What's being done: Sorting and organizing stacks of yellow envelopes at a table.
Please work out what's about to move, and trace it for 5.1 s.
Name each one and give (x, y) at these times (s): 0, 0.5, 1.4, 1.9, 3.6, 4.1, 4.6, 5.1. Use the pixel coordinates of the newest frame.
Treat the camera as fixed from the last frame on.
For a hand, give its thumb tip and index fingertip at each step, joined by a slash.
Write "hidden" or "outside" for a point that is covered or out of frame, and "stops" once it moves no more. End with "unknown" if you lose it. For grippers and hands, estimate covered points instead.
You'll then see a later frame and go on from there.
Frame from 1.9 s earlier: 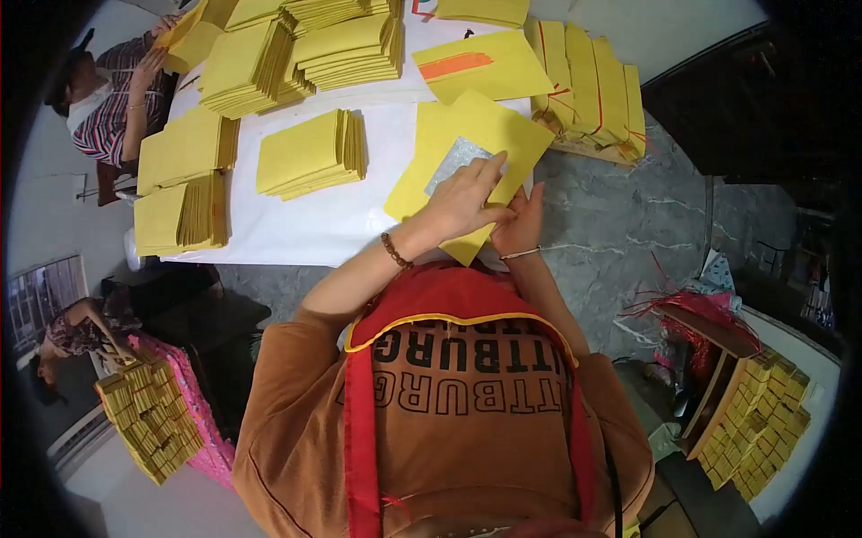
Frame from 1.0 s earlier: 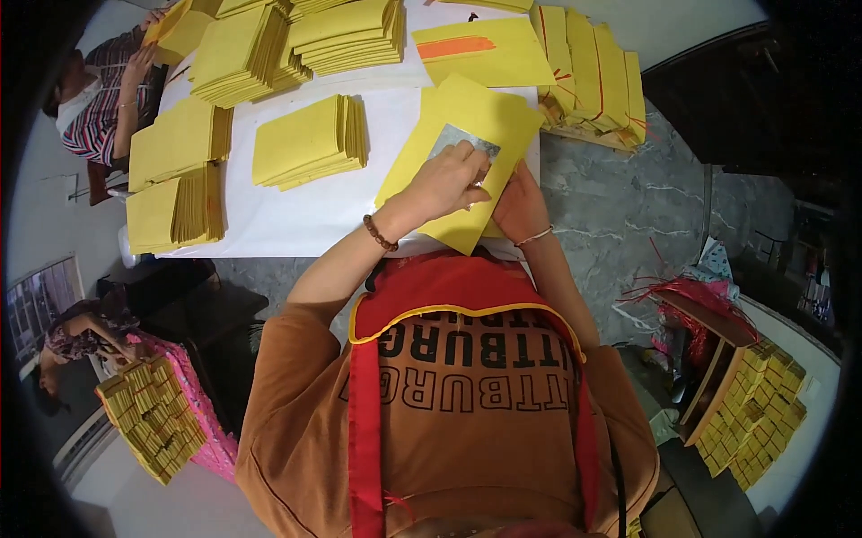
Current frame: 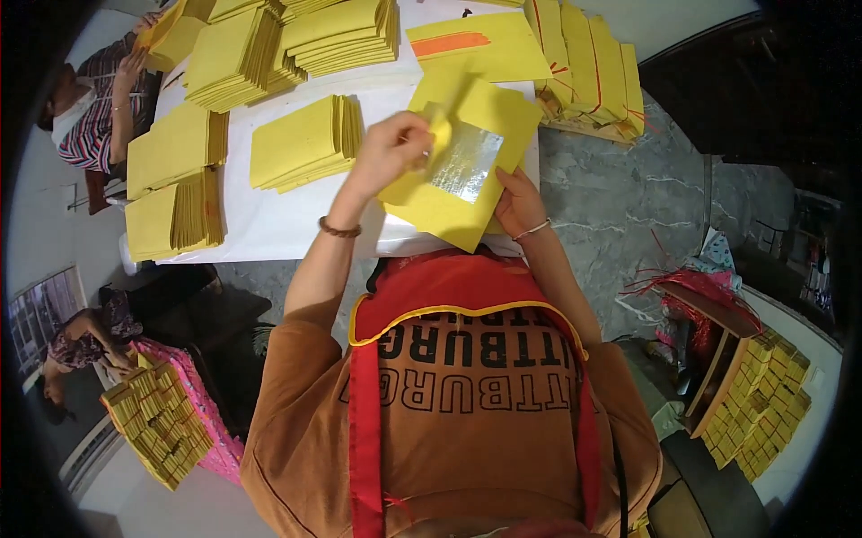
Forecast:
yellow paper sheets with silver foil square: (469, 164) (604, 146) (478, 178) (482, 174) (478, 127) (478, 136) (476, 125) (472, 126)
left hand: (429, 137)/(428, 137) (470, 179)/(469, 173) (398, 193)/(392, 167) (408, 202)/(407, 173) (409, 129)/(412, 118) (418, 144)/(419, 106) (422, 141)/(421, 104) (414, 128)/(412, 100)
right hand: (501, 164)/(488, 151) (635, 180)/(614, 156) (528, 179)/(515, 168) (528, 164)/(516, 157) (584, 165)/(605, 88) (536, 166)/(548, 111) (534, 155)/(533, 127) (538, 146)/(535, 129)

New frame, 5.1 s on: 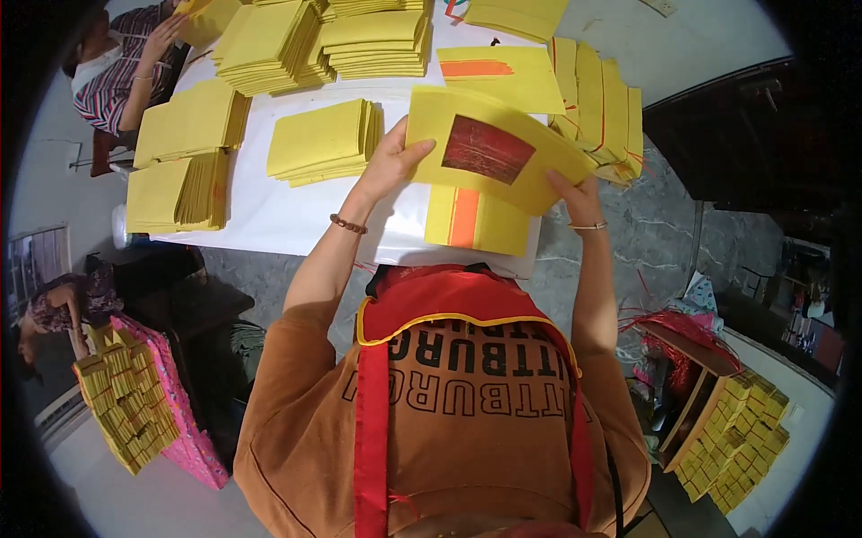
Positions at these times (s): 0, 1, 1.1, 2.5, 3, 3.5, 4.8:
yellow paper sheets with silver foil square: (490, 148) (515, 134) (512, 133) (484, 204) (485, 176) stops
left hand: (437, 142)/(438, 115) (460, 155)/(464, 111) (460, 153)/(465, 116) (445, 229)/(455, 215) (450, 192)/(444, 184) (451, 186)/(435, 172) (483, 222)/(498, 191)
right hand: (548, 174)/(546, 158) (563, 154)/(556, 136) (559, 158)/(555, 138) (514, 252)/(508, 230) (521, 202)/(530, 183) (516, 197)/(522, 184) (542, 203)/(536, 181)

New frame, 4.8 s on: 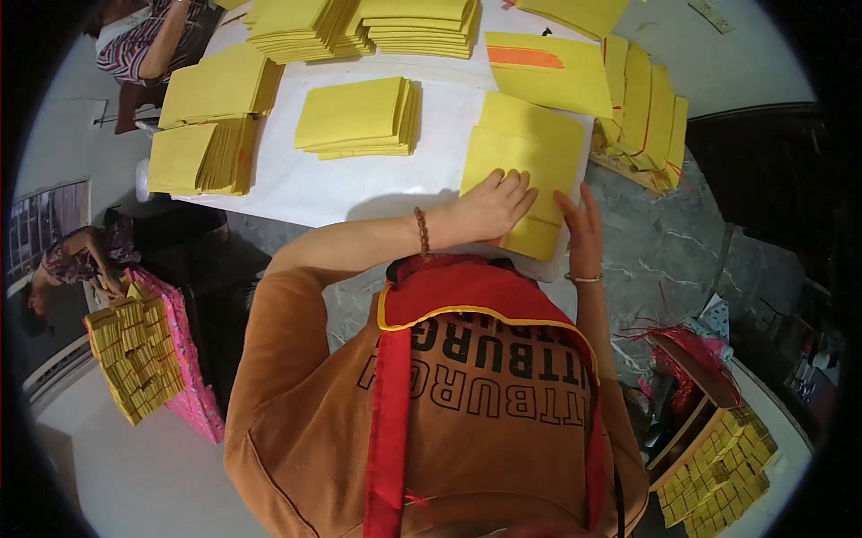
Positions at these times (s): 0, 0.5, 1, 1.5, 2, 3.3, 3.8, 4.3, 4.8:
yellow paper sheets with silver foil square: (516, 175) (389, 80) (358, 112) (362, 110) (346, 96) (333, 90) stops
stack of folded yellow papers: (357, 118) (357, 118) (362, 127) (366, 118) (348, 104) (337, 103) stops
yellow paper sheet with orange stripe: hidden (522, 172) (522, 172) (522, 172) (522, 172) (518, 177) (520, 169) (514, 148) (514, 153)
left hand: (514, 220)/(533, 191) (371, 100)/(394, 67) (361, 144)/(367, 113) (330, 113)/(322, 108) (317, 95)/(313, 95) (490, 233)/(508, 209) (491, 210)/(488, 205) (456, 151)/(466, 156) (466, 160)/(474, 167)
right hand: (576, 210)/(574, 186) (574, 182)/(572, 164) (403, 126)/(419, 111) (392, 126)/(414, 103) (369, 113)/(394, 93) (565, 222)/(563, 208) (573, 216)/(554, 209) (573, 215)/(559, 202) (573, 212)/(568, 197)

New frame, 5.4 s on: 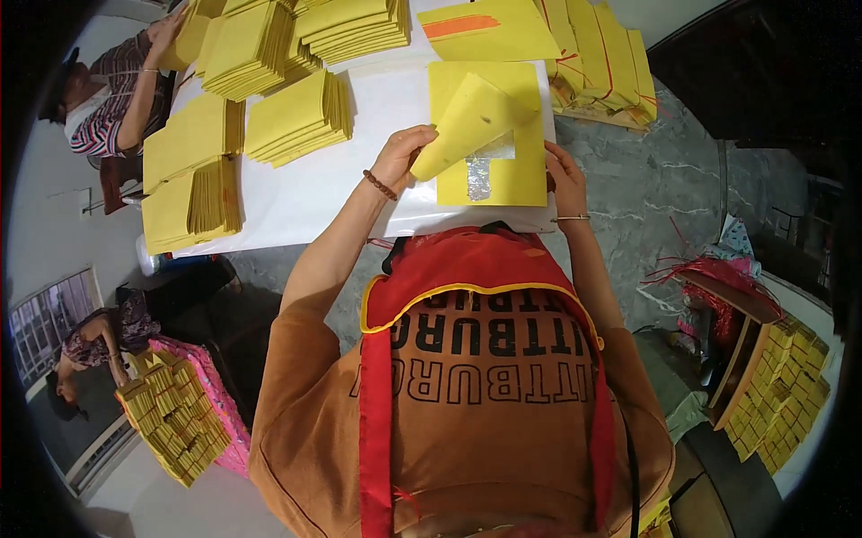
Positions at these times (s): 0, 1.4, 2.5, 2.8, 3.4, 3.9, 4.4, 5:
left hand: (431, 133)/(442, 137) (444, 146)/(449, 149) (440, 143)/(449, 146) (443, 144)/(454, 148) (441, 145)/(452, 149) (444, 144)/(454, 149) (467, 176)/(478, 167) (467, 195)/(474, 181)
right hand: (550, 153)/(541, 144) (542, 159)/(538, 148) (556, 149)/(540, 148) (556, 149)/(539, 149) (554, 148)/(538, 148) (544, 155)/(536, 162) stops

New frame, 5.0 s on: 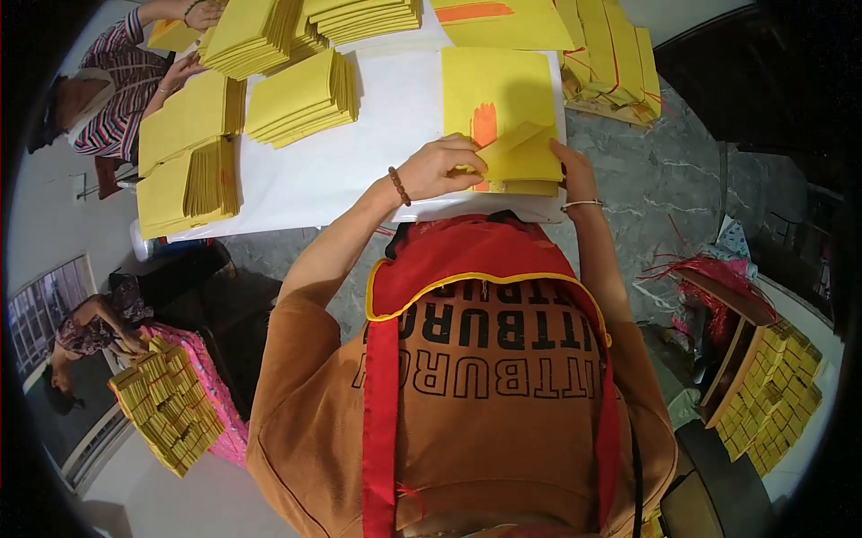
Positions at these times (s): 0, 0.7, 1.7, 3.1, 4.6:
yellow paper sheet with orange stripe: (500, 114) (500, 116) (500, 116) (491, 123) (452, 108)
left hand: (475, 182)/(483, 168) (467, 176)/(471, 172) (464, 170)/(463, 162) (493, 105)/(501, 116) (424, 94)/(439, 97)
right hand: (553, 142)/(543, 147) (561, 135)/(545, 147) (544, 147)/(535, 152) (533, 127)/(524, 116) (531, 131)/(513, 127)

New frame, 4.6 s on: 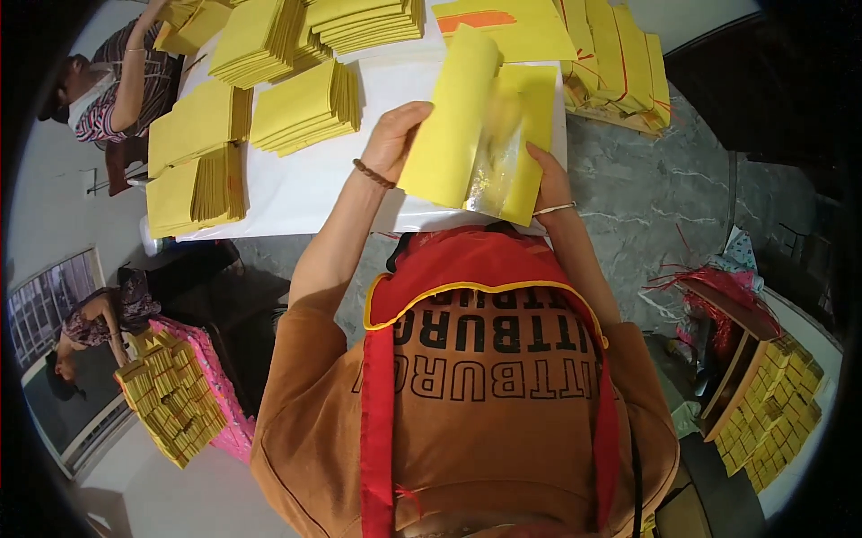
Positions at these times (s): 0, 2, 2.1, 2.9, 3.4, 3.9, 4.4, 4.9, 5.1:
yellow paper sheet with orange stripe: (450, 121) (381, 114) (381, 114) (433, 153) hidden hidden hidden hidden hidden
yellow paper sheets with torn silver foil patch: (504, 155) (556, 117) (568, 114) (569, 105) (431, 156) (437, 153) (447, 132) (508, 115) (517, 118)
left hand: (422, 107)/(437, 110) (369, 114)/(370, 59) (369, 118)/(375, 64) (478, 185)/(478, 148) (401, 159)/(395, 131) (403, 154)/(384, 127) (388, 133)/(393, 114) (464, 109)/(491, 69) (491, 117)/(528, 77)
right hand: (530, 143)/(512, 140) (606, 134)/(587, 127) (620, 133)/(598, 124) (602, 134)/(583, 117) (465, 158)/(459, 155) (481, 160)/(507, 132) (498, 142)/(497, 100) (595, 133)/(595, 102) (570, 131)/(573, 108)

